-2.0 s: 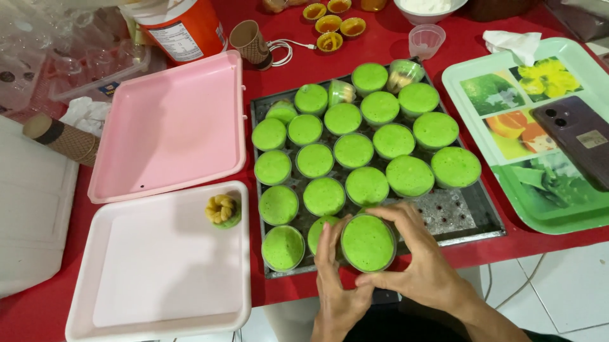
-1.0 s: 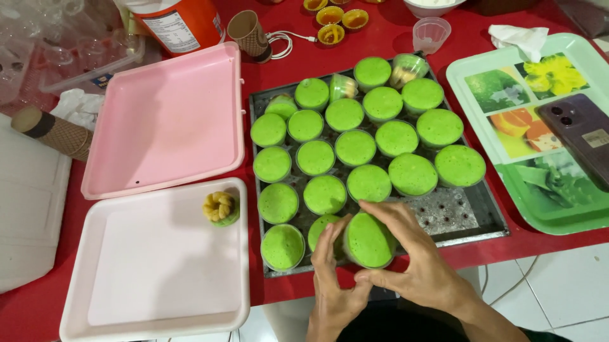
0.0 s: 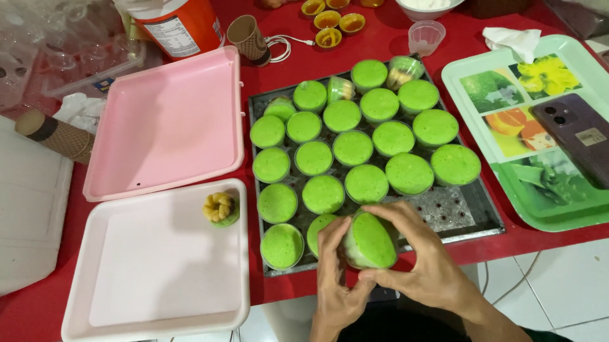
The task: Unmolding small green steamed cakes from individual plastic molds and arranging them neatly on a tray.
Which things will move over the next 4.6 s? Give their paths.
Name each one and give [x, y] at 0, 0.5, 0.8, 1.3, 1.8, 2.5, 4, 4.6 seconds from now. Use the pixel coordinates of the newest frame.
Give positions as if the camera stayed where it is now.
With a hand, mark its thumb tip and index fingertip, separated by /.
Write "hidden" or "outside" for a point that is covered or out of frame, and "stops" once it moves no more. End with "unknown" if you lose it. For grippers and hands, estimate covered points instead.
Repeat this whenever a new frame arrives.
green cake with yellow banana topping: [371, 241] [373, 243] [375, 246] [373, 246] [362, 245] [379, 251] [376, 249] [360, 229]
clear plastic cake mold: [366, 243] [368, 245] [370, 247] [368, 247] [362, 245] [379, 251] [376, 249] [360, 229]
left hand: [371, 266]/[347, 220] [374, 268]/[350, 220] [375, 274]/[354, 220] [377, 275]/[357, 219] [373, 266]/[345, 222] [379, 270]/[376, 224] [359, 267]/[367, 229] [372, 254]/[357, 208]
right hand: [361, 272]/[364, 209] [357, 280]/[372, 216] [365, 282]/[362, 209] [363, 278]/[363, 216] [400, 246]/[366, 198] [400, 207]/[344, 203] [377, 210]/[331, 211] [369, 247]/[351, 191]

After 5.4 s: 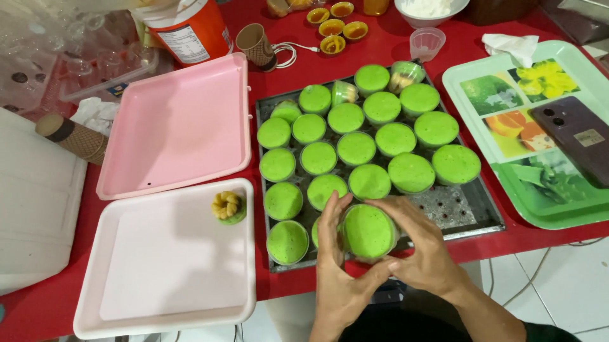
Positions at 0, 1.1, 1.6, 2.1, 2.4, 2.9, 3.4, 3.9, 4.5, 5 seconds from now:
green cake with yellow banana topping: [367, 232] [366, 243] [368, 240] [362, 243] [359, 246] [354, 254] [354, 242] [352, 235] [352, 235] [355, 230]
clear plastic cake mold: [367, 235] [369, 241] [371, 238] [362, 242] [360, 246] [354, 253] [354, 241] [353, 234] [353, 234] [357, 226]
left hand: [395, 260]/[335, 194] [393, 260]/[332, 208] [396, 255]/[340, 203] [319, 228]/[356, 198] [319, 223]/[359, 205] [309, 221]/[346, 210] [303, 219]/[349, 202] [311, 227]/[347, 206] [301, 227]/[345, 207] [307, 228]/[357, 198]
right hand: [377, 265]/[374, 202] [401, 230]/[353, 221] [396, 222]/[356, 214] [358, 280]/[345, 213] [357, 278]/[332, 211] [343, 284]/[330, 223] [344, 280]/[333, 216] [345, 275]/[342, 199] [349, 268]/[345, 206] [345, 261]/[346, 192]

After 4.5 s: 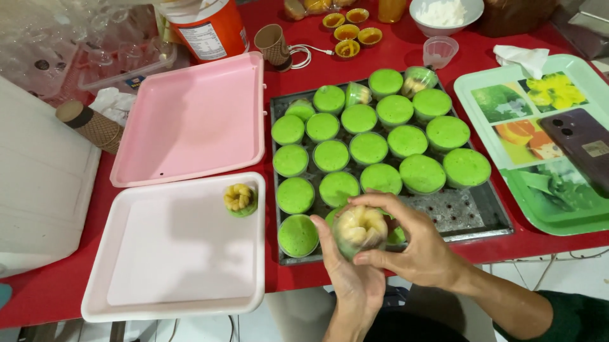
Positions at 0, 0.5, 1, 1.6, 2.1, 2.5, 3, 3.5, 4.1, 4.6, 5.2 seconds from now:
green cake with yellow banana topping: [361, 231] [364, 226] [359, 239] [272, 263] [230, 269] [226, 266] [217, 262] [198, 248] [199, 211] [206, 209] [210, 206]
clear plastic cake mold: [361, 231] [365, 224] [372, 214] [427, 10] [481, 19] [451, 40] [438, 53] stops
left hand: [312, 221]/[354, 204] [318, 222]/[366, 197] [317, 215]/[359, 200] [223, 258]/[269, 224] [206, 267]/[214, 248] unknown
right hand: [357, 262]/[355, 202] [354, 255]/[357, 189] [371, 243]/[370, 174] outside [499, 2]/[490, 2] [469, 30]/[464, 29] [351, 82]/[339, 51] [208, 270]/[160, 240] [209, 230]/[188, 204] [234, 228]/[191, 186] [256, 205]/[223, 168]

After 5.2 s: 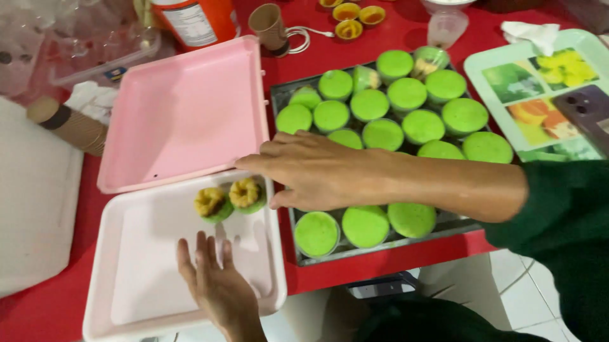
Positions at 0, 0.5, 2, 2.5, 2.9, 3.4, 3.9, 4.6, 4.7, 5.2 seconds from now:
green cake with yellow banana topping: [412, 217] [412, 217] [429, 222] [432, 223] [414, 219] [418, 217] [412, 218] [397, 219] [395, 223] [424, 228]
clear plastic cake mold: [412, 219] [412, 219] [427, 225] [430, 226] [414, 223] [418, 222] [411, 222] [397, 224] [394, 226] [421, 230]
left hand: [197, 253]/[180, 241] [285, 254]/[271, 239] [399, 225]/[396, 195] [447, 250]/[415, 208] [444, 248]/[390, 215] [439, 237]/[396, 206] [427, 235]/[385, 207] [424, 238]/[370, 203] [418, 250]/[366, 216] [433, 244]/[395, 214]
right hand: [275, 201]/[234, 163] [486, 188]/[483, 130] [446, 258]/[437, 184] [444, 259]/[421, 185] [436, 262]/[435, 168] [431, 243]/[426, 171] [406, 249]/[406, 184] [413, 252]/[393, 179] [408, 264]/[402, 180] [415, 261]/[415, 196]

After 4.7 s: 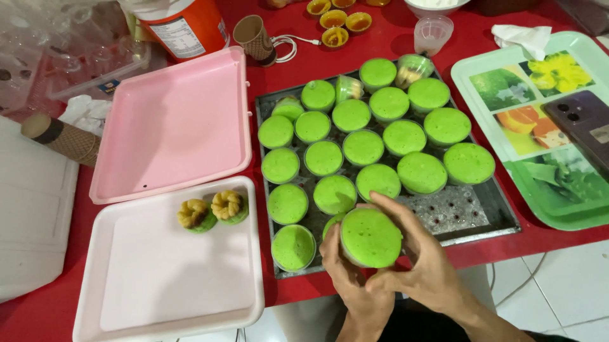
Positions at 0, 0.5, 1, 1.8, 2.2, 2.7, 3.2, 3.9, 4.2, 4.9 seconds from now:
green cake with yellow banana topping: [370, 237] [400, 242] [404, 240] [384, 243] [396, 239] [400, 241] [391, 239] stops
clear plastic cake mold: [369, 240] [397, 245] [401, 243] [384, 245] [396, 242] [399, 244] [390, 242] [388, 240] [390, 243] [391, 244]
left hand: [382, 270]/[336, 232] [398, 264]/[362, 232] [401, 259]/[363, 230] [390, 272]/[346, 235] [398, 261]/[359, 227] [404, 266]/[362, 234] [404, 270]/[357, 228] [391, 258]/[353, 230] [395, 258]/[359, 226] [403, 261]/[357, 228]
right hand: [369, 285]/[373, 196] [382, 279]/[387, 212] [385, 270]/[389, 212] [377, 292]/[379, 201] [382, 276]/[385, 212] [384, 274]/[386, 217] [389, 290]/[379, 197] [369, 275]/[380, 208] [376, 271]/[381, 214] [373, 277]/[376, 215]

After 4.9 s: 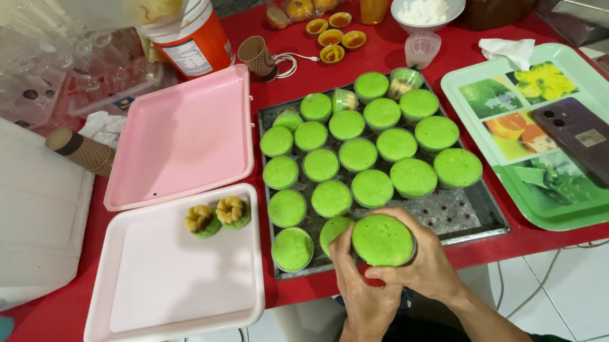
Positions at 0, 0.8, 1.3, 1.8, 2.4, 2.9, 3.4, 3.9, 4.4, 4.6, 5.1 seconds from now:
green cake with yellow banana topping: [383, 240] [396, 235] [394, 237] [389, 244] [387, 239] [384, 235] [380, 243] [365, 252] [309, 271] [287, 277] [253, 272]
clear plastic cake mold: [383, 242] [397, 235] [394, 236] [389, 243] [386, 238] [383, 235] [380, 240] [453, 137] [465, 28] [442, 28] [414, 48]
left hand: [395, 258]/[352, 228] [423, 256]/[365, 205] [348, 226]/[391, 210] [352, 234]/[392, 222] [352, 231]/[389, 217] [342, 232]/[376, 205] [340, 230]/[375, 215] [321, 235]/[365, 215] [262, 262]/[303, 231] [238, 277]/[278, 240] [203, 279]/[237, 233]
right hand: [366, 273]/[370, 216] [431, 221]/[395, 220] [397, 267]/[378, 203] [389, 281]/[374, 200] [387, 281]/[370, 204] [379, 262]/[377, 201] [373, 272]/[363, 201] [491, 134]/[452, 102] [464, 29]/[456, 27] [457, 26]/[445, 28] [336, 91]/[324, 55]

